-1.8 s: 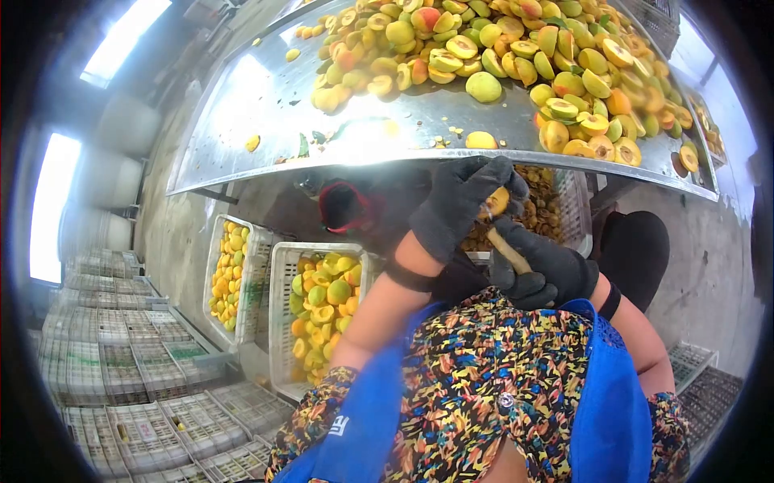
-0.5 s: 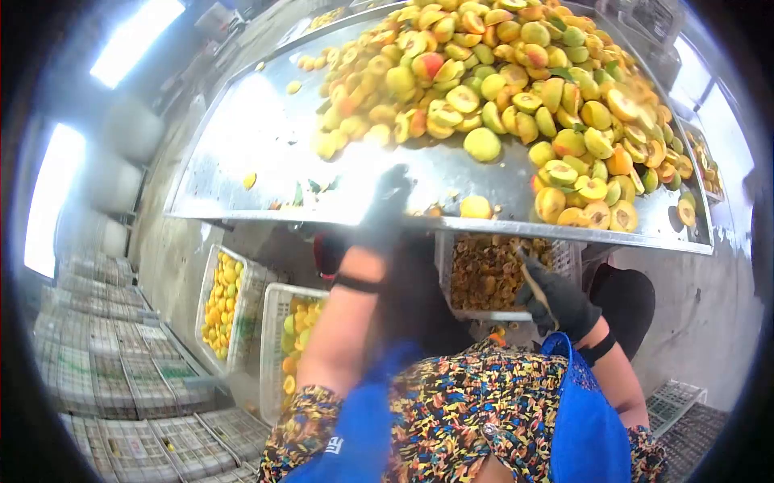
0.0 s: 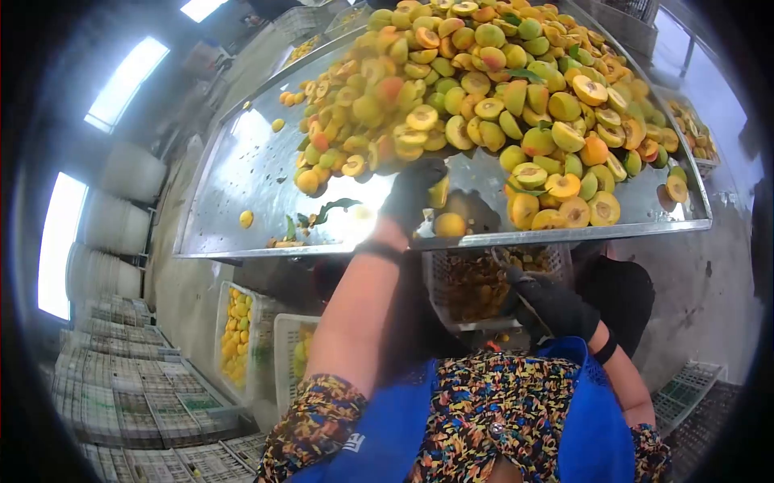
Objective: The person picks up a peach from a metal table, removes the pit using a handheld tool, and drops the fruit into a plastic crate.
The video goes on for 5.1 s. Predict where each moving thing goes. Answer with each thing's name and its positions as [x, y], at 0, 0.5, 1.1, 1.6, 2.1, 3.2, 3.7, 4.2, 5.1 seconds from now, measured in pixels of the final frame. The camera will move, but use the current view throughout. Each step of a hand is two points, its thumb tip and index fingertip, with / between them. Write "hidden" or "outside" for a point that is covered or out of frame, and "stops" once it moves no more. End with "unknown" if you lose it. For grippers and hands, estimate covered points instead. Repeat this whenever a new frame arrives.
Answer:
wooden-handled pitting tool: [520, 293] [491, 269] [498, 274] [505, 259] [502, 270] [485, 274] [500, 297] stops
large green-yellow peach half: [438, 191] [464, 254] [462, 265] [477, 245] [475, 248] [471, 254] [476, 262] [475, 263] [481, 262]
left hand: [448, 182]/[442, 168] [460, 244]/[467, 217] [485, 272]/[469, 233] [490, 237]/[500, 230] [486, 236]/[481, 218] [485, 239]/[480, 211] [472, 230]/[499, 225] [472, 236]/[504, 229] [445, 237]/[485, 232]
right hand: [512, 275]/[509, 307] [488, 288]/[501, 274] [490, 292]/[509, 281] [500, 277]/[517, 263] [490, 288]/[496, 293] [489, 264]/[492, 310] [495, 274]/[505, 328] [497, 260]/[508, 321] [494, 280]/[505, 330]

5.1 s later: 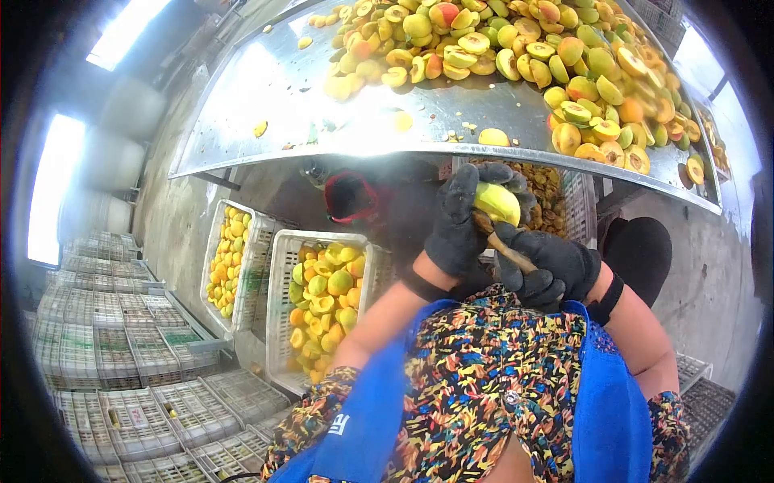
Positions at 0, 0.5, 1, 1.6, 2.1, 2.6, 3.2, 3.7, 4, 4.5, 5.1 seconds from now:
wooden-handled pitting tool: [505, 248] [547, 237] [554, 236] [562, 235] [546, 238] [544, 169] [528, 197] [518, 216] [516, 237] [516, 253] [514, 248]
large green-yellow peach half: [496, 203] [385, 205] [292, 359] hidden hidden hidden hidden hidden hidden hidden hidden
green-yellow peach half: [507, 64] [507, 64] [507, 64] [507, 64] [488, 118] [478, 134] [486, 180] [487, 178] [505, 181] [503, 193] [505, 186]
left hand: [464, 168]/[505, 174] [340, 197]/[368, 182] [312, 354]/[299, 353] [459, 110]/[464, 92] [483, 119]/[490, 104] [474, 120]/[489, 100] [489, 143]/[498, 138] [504, 154]/[493, 130] [503, 142]/[518, 140] [522, 175]/[517, 152] [491, 151]/[515, 145]
right hand: [505, 225]/[510, 280] [547, 216]/[549, 244] [535, 223]/[535, 248] [558, 236]/[552, 247] [539, 251]/[534, 270] [546, 177]/[536, 215] [513, 225]/[522, 235] [510, 227]/[504, 263] [518, 229]/[507, 273] [514, 268]/[504, 280] [519, 212]/[520, 286]

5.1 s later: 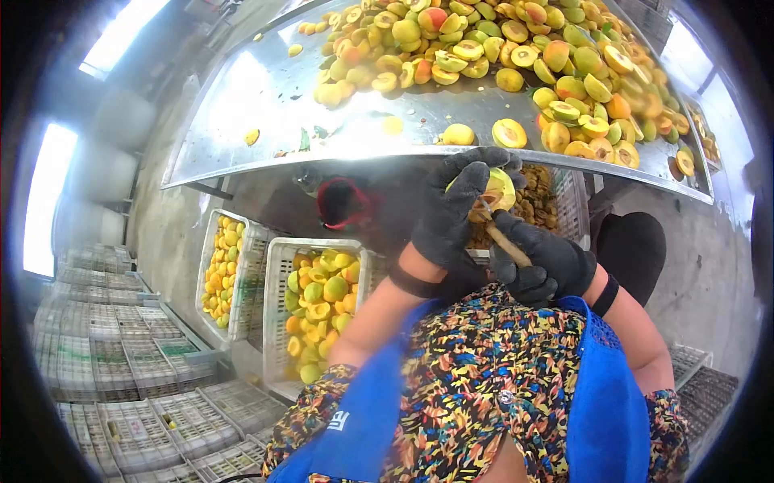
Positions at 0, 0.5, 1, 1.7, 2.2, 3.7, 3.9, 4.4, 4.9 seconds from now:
wooden-handled pitting tool: [503, 240] [514, 220] [553, 220] [542, 214] [503, 180] [499, 208] [485, 207] [501, 231] [507, 240]
green-yellow peach half: [493, 192] [498, 181] [276, 301] hidden hidden hidden hidden hidden hidden
yellow peach half: [509, 134] [509, 134] [509, 134] [510, 137] [458, 154] [474, 187] [471, 182] [487, 185] [491, 189]
left hand: [482, 166]/[501, 159] [465, 150]/[482, 140] [280, 290]/[269, 291] [505, 138]/[497, 111] [451, 146]/[459, 128] [472, 156]/[479, 137] [489, 160]/[484, 144] [491, 157]/[498, 148] [495, 161]/[510, 164]
right hand: [505, 211]/[509, 269] [519, 200]/[530, 247] [555, 193]/[549, 222] [544, 218]/[537, 232] [507, 213]/[495, 191] [491, 220]/[494, 225] [498, 218]/[483, 250] [508, 236]/[488, 255] [507, 231]/[500, 267]

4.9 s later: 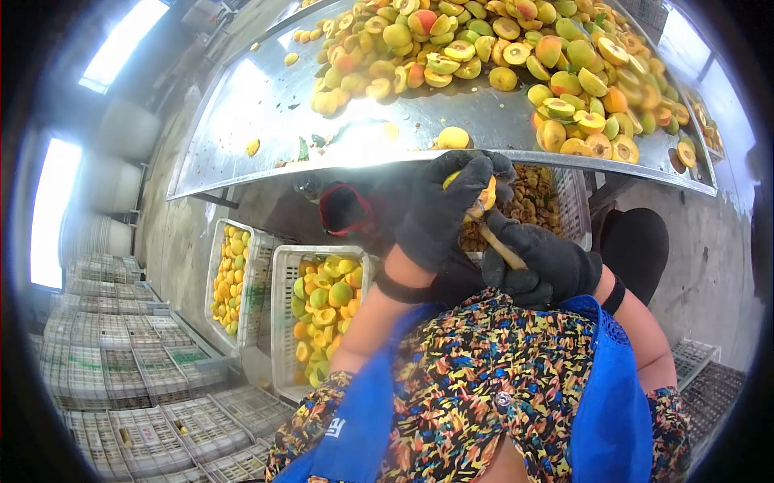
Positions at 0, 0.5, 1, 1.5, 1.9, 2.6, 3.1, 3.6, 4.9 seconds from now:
wooden-handled pitting tool: [499, 244] [499, 234] [563, 224] [535, 220] [553, 219] [499, 210] [492, 218] [489, 225] [522, 226]
yellow peach half: [479, 193] [484, 187] [323, 223] [307, 282] hidden hidden hidden hidden hidden
yellow-orange peach half: [452, 139] [452, 139] [452, 139] [452, 139] [458, 128] [470, 194] [464, 199] [467, 196] [441, 184]
left hand: [483, 164]/[500, 166] [475, 165]/[494, 157] [302, 213]/[309, 199] [316, 274]/[300, 268] [470, 136]/[460, 121] [458, 158]/[488, 158] [480, 180]/[479, 161] [479, 175]/[476, 160] [452, 172]/[444, 159]
right hand: [498, 235]/[494, 270] [504, 208]/[513, 264] [564, 199]/[551, 219] [533, 194]/[523, 231] [550, 216]/[539, 228] [496, 230]/[503, 219] [486, 231]/[479, 236] [479, 233]/[475, 253] [530, 203]/[531, 249]

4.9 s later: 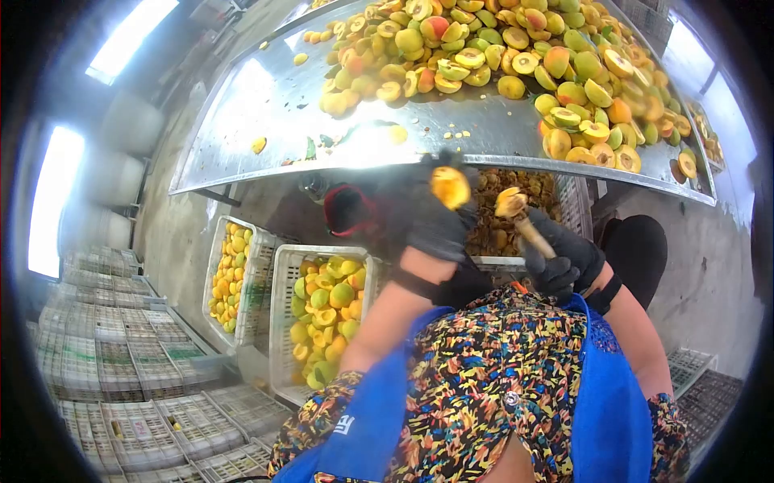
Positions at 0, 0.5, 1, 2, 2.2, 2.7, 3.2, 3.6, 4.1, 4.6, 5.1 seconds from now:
wooden-handled pitting tool: [528, 231] [553, 212] [540, 220] [498, 205] [497, 206] [503, 208] [495, 212] [508, 243] [497, 227] [491, 228] [501, 253]
yellow-orange peach half: [450, 187] [303, 350] hidden hidden hidden hidden hidden hidden hidden hidden hidden
orange-yellow peach half: [556, 144] [556, 144] [580, 153] [470, 185] [470, 190] [470, 189] [470, 193] [477, 209] [474, 211] [484, 204] [489, 208]
left hand: [461, 176]/[453, 162] [315, 332]/[309, 331] [592, 156]/[588, 137] [426, 154]/[467, 141] [431, 155]/[472, 146] [443, 159]/[459, 138] [479, 181]/[465, 151] [467, 207]/[477, 171] [447, 170]/[488, 169] [471, 164]/[496, 172] [522, 204]/[507, 187]
right hand: [536, 208]/[537, 253] [547, 220]/[560, 222] [537, 231]/[543, 236] [501, 240]/[500, 220] [500, 242]/[490, 220] [497, 231]/[494, 231] [510, 208]/[490, 244] [511, 220]/[490, 260] [495, 235]/[487, 261] [492, 258]/[485, 266] [499, 240]/[489, 274]

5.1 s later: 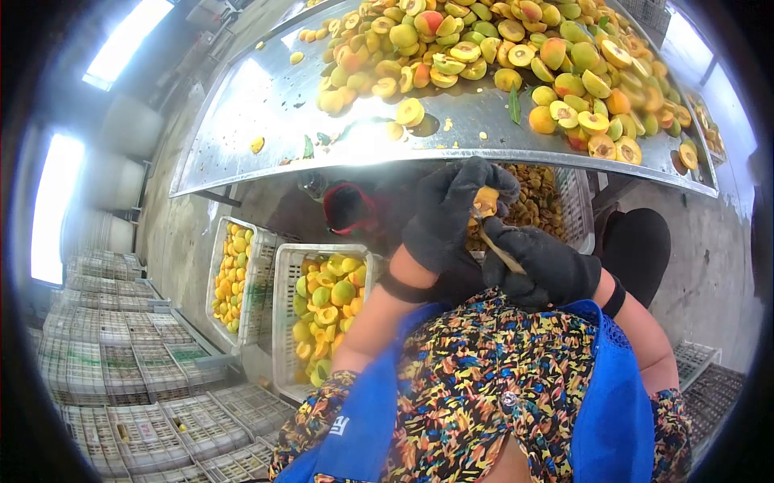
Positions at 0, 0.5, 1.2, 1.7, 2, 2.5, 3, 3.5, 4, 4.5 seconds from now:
wooden-handled pitting tool: [497, 249] [510, 231] [533, 209] [527, 205] [560, 189] [501, 181] [484, 214] [484, 212] [495, 238] [498, 237]
orange peach half: [542, 120] [542, 120] [542, 120] [542, 120] [549, 122] [456, 163] [458, 196] [470, 186] [477, 194] [482, 197]
left hand: [516, 197]/[501, 180] [473, 155]/[506, 177] [291, 289]/[287, 283] [410, 160]/[412, 140] [552, 130]/[551, 109] [467, 157]/[461, 134] [455, 171]/[470, 164] [492, 182]/[479, 146] [477, 166]/[490, 166] [472, 167]/[495, 173]
right hand: [494, 235]/[485, 271] [512, 206]/[525, 260] [527, 232]/[537, 228] [524, 225]/[527, 228] [554, 193]/[555, 216] [501, 197]/[502, 204] [478, 228]/[484, 229] [476, 216]/[471, 248] [494, 214]/[489, 265] [504, 209]/[507, 265]

